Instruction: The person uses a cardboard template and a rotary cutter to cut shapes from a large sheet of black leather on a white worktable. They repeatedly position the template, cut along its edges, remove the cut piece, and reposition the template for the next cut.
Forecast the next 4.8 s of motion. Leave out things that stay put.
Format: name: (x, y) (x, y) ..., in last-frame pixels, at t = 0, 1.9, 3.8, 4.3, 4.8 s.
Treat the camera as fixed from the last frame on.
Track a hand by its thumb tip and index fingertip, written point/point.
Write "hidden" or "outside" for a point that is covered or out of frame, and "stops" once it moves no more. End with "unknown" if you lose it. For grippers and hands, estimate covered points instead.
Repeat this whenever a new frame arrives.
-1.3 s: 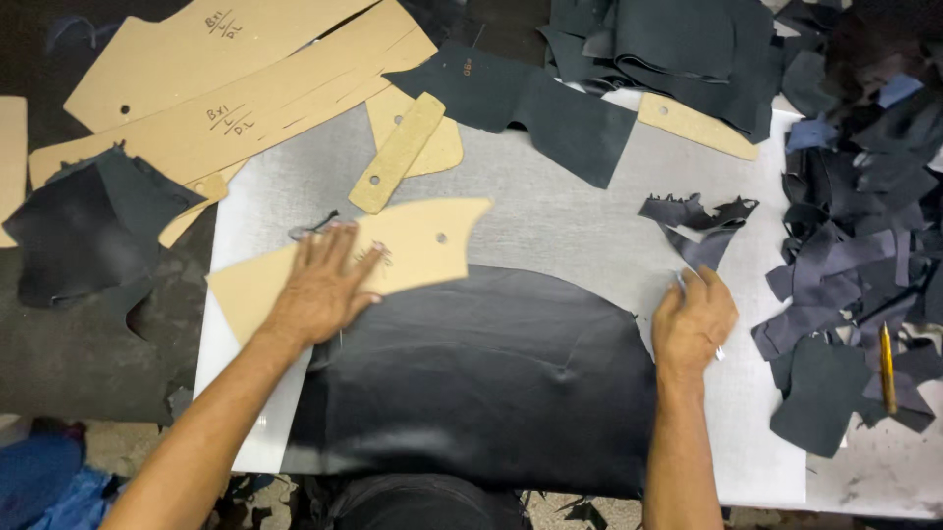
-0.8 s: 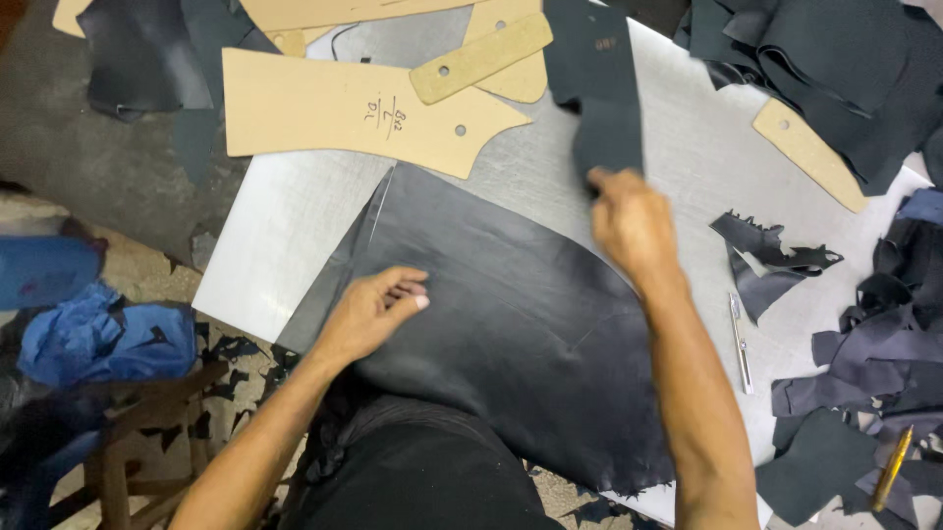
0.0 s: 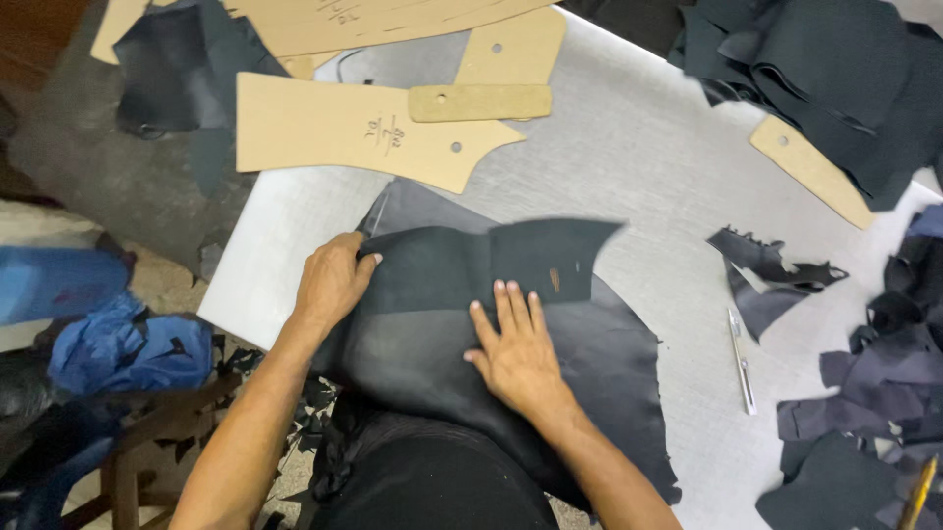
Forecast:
curved cardboard template marked Bx2: (371, 131) (371, 131) outside outside outside
cut dark leather panel: (483, 265) (793, 58) stops
right hand: (464, 356)/(474, 303) outside unknown

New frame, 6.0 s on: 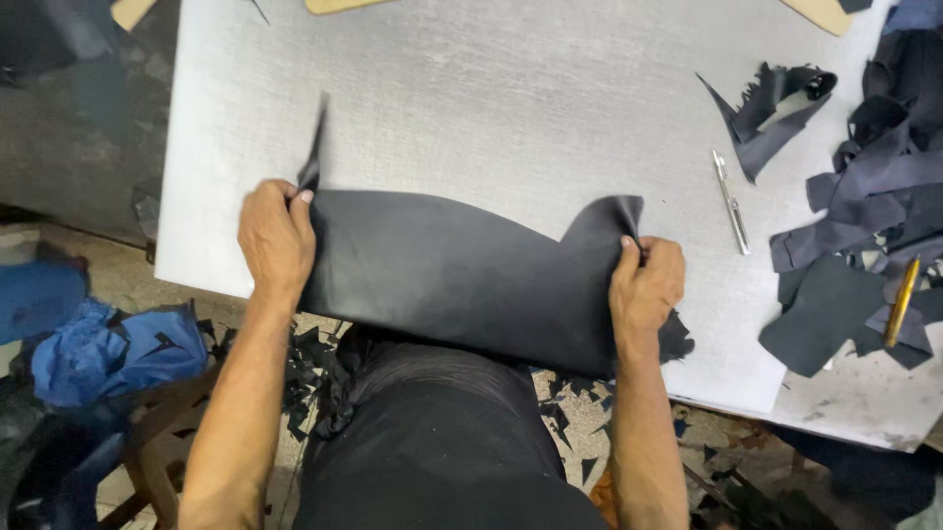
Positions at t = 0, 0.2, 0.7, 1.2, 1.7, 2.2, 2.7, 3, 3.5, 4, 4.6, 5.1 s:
large black leather sheet: (471, 280) (468, 276) (467, 212) (467, 212) (459, 213) (464, 212) (465, 211) (457, 216) (461, 219) (419, 229) (420, 234) (428, 229)
left hand: (309, 188)/(291, 191) (306, 161)/(288, 159) (310, 68)/(327, 35) (343, 74)/outside (300, 99)/(292, 46) (309, 293)/(267, 259) (373, 321)/(374, 326) (386, 336)/(396, 334) (365, 316)/(365, 310) (233, 306)/(208, 310) (286, 126)/(245, 92) (284, 101)/(267, 96)
right hand: (629, 243)/(644, 247) (657, 226)/(675, 234) (661, 104)/(682, 100) (645, 137)/(662, 116) (495, 231)/(528, 173) (622, 198)/(647, 173) (521, 362)/(533, 339) (531, 370)/(530, 350) (528, 377)/(527, 368) (562, 363)/(563, 350) (607, 230)/(635, 229) (628, 254)/(636, 250)

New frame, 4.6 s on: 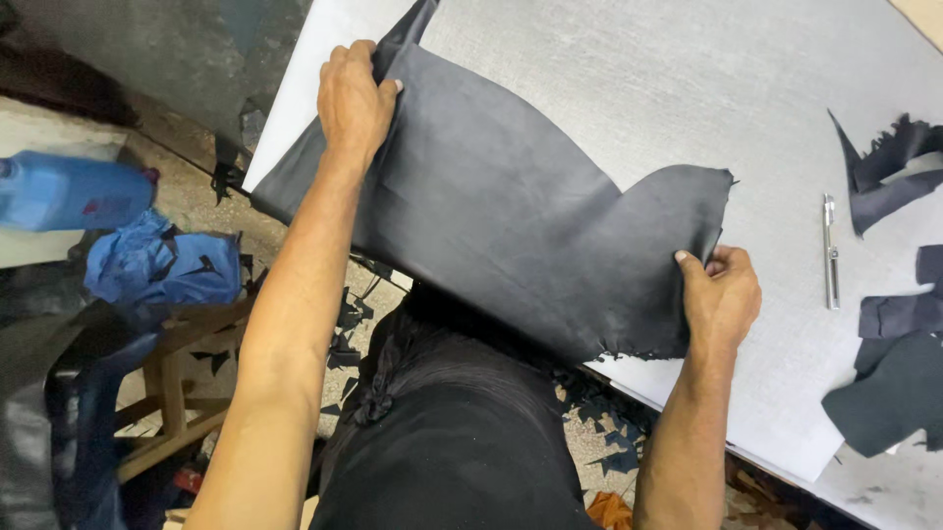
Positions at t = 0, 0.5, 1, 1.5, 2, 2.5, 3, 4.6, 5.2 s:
large black leather sheet: (494, 213) (504, 208) (594, 157) (565, 130) (545, 164) (544, 169) (539, 154) (558, 127) (558, 127)
left hand: (398, 78)/(371, 37) (403, 54)/(389, 46) (667, 101)/(713, 2) (410, 177)/(363, 132) (384, 206)/(363, 206) (564, 211)/(547, 141) (684, 370)/(728, 335) outside unknown
right hand: (679, 256)/(709, 262) (697, 285)/(706, 284) (686, 325)/(689, 336) (683, 315)/(680, 328) (657, 343)/(661, 365) (654, 358)/(657, 360) (674, 356)/(684, 348) (562, 139)/(600, 98) (531, 145)/(587, 101)

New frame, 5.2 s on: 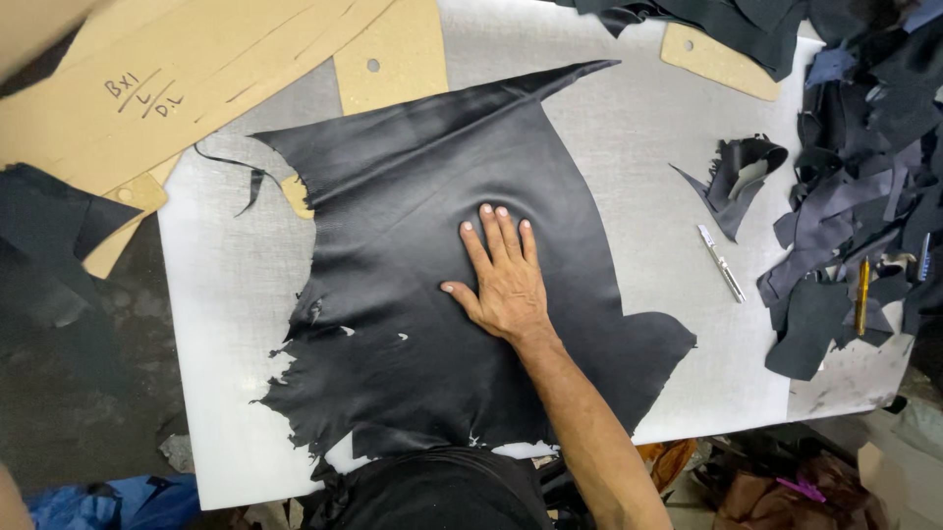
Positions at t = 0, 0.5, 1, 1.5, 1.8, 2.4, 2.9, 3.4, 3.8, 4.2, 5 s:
large black leather sheet: (464, 280) (452, 278) (454, 276) (454, 276) (454, 276) (454, 276) (454, 276) (445, 281) (436, 327) (436, 303) (447, 284)
notched cardboard yoke template marked Bx1: (21, 91) outside (216, 462) (432, 467) (621, 333) (542, 322) (495, 311) (486, 316) (488, 383) (488, 383) (494, 348)
right hand: (442, 284)/(468, 222) (472, 156)/(482, 88) (565, 225)/(569, 190) (566, 443)/(556, 431) (681, 428)/(688, 389) (647, 379)/(648, 348) (632, 365)/(643, 366) (632, 343)/(639, 341) (651, 331)/(675, 315) (649, 328)/(669, 329) (633, 365)/(660, 345)

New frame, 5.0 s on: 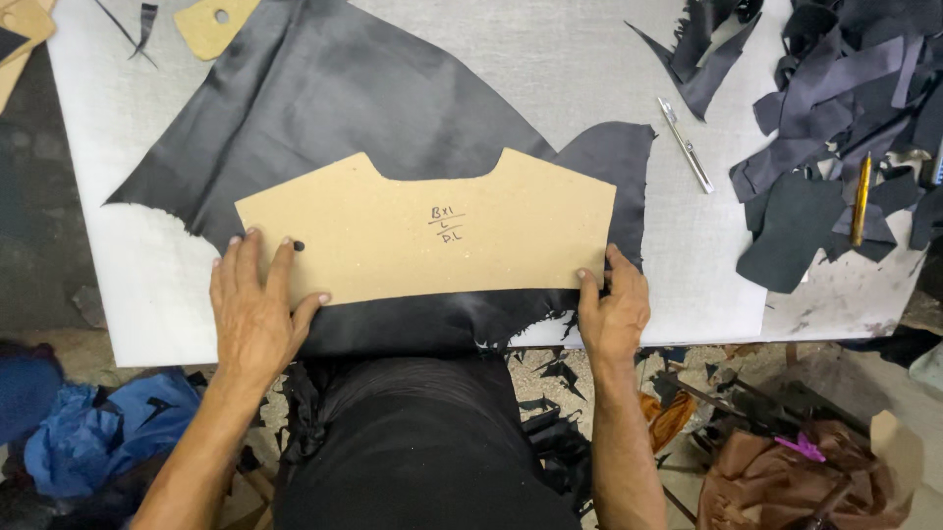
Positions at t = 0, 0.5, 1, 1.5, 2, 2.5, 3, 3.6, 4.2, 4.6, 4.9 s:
large black leather sheet: (383, 162) (404, 199) (392, 202) (399, 202) (357, 192) (357, 192) (339, 184) (344, 188) (389, 175) (389, 175) (393, 188)
notched cardboard yoke template marked Bx1: (435, 236) (857, 152) (804, 162) (821, 169) (448, 236) (406, 199) (566, 240) (641, 291) (397, 203) (379, 205) (368, 203)
left hand: (319, 286)/(286, 237) (427, 208)/(370, 146) (636, 314)/(642, 243) (298, 235)/(237, 181) (290, 234)/(282, 185) (230, 191)/(201, 152) (402, 307)/(386, 246) (264, 89)/(228, 22) (180, 185)/(179, 152) (210, 211)/(183, 178) (218, 214)/(176, 183)
right hand: (589, 264)/(619, 242) (869, 251)/(860, 250) (848, 312)/(851, 301) (822, 339)/(853, 309) (651, 291)/(621, 261) (550, 253)/(569, 241) (653, 308)/(663, 295) (710, 352)/(712, 326) (545, 299)/(559, 289) (537, 294)/(550, 288) (618, 242)/(649, 236)

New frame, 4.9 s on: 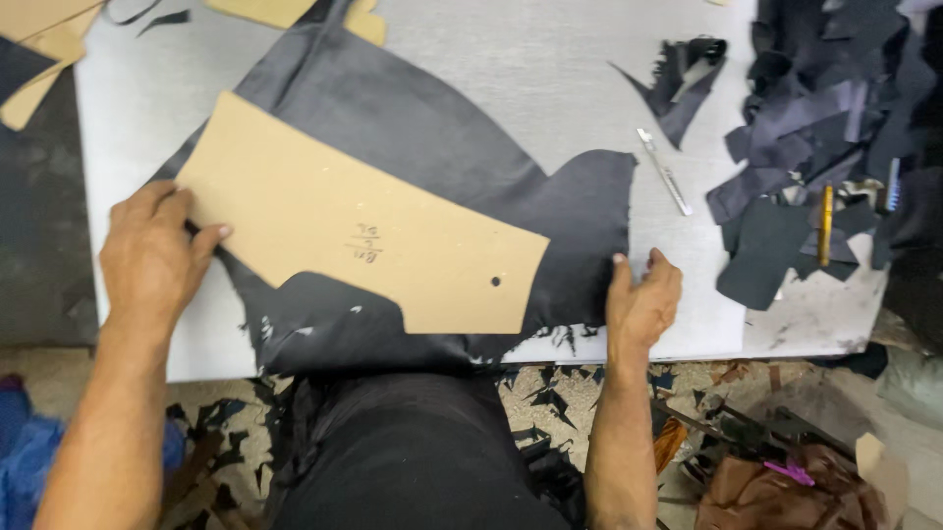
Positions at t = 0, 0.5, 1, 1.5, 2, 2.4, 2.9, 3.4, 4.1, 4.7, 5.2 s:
large black leather sheet: (398, 206) (437, 184) (481, 166) (479, 188) (479, 188) (479, 188) (479, 188) (479, 188) (479, 188) (465, 191) (480, 181)
notched cardboard yoke template marked Bx1: (368, 224) (359, 234) (437, 216) (487, 178) (468, 220) (458, 219) (437, 225) (449, 220) (444, 218) (432, 228) (431, 231)
left hand: (223, 231)/(183, 200) (255, 265)/(197, 231) (277, 263)/(256, 225) (276, 168)/(304, 148) (284, 245)/(285, 222) (291, 249)/(284, 222) (294, 261)/(266, 232) (303, 252)/(275, 218) (298, 249)/(280, 213) (385, 253)/(309, 173) (383, 255)/(312, 176)
right hand: (608, 262)/(637, 257) (628, 216)/(640, 221) (599, 273)/(607, 258) (626, 284)/(628, 265) (612, 305)/(614, 288) (599, 300)/(608, 278) (603, 306)/(604, 294) (595, 295)/(597, 284) (594, 291)/(598, 278) (657, 205)/(676, 217) (673, 205)/(694, 207)

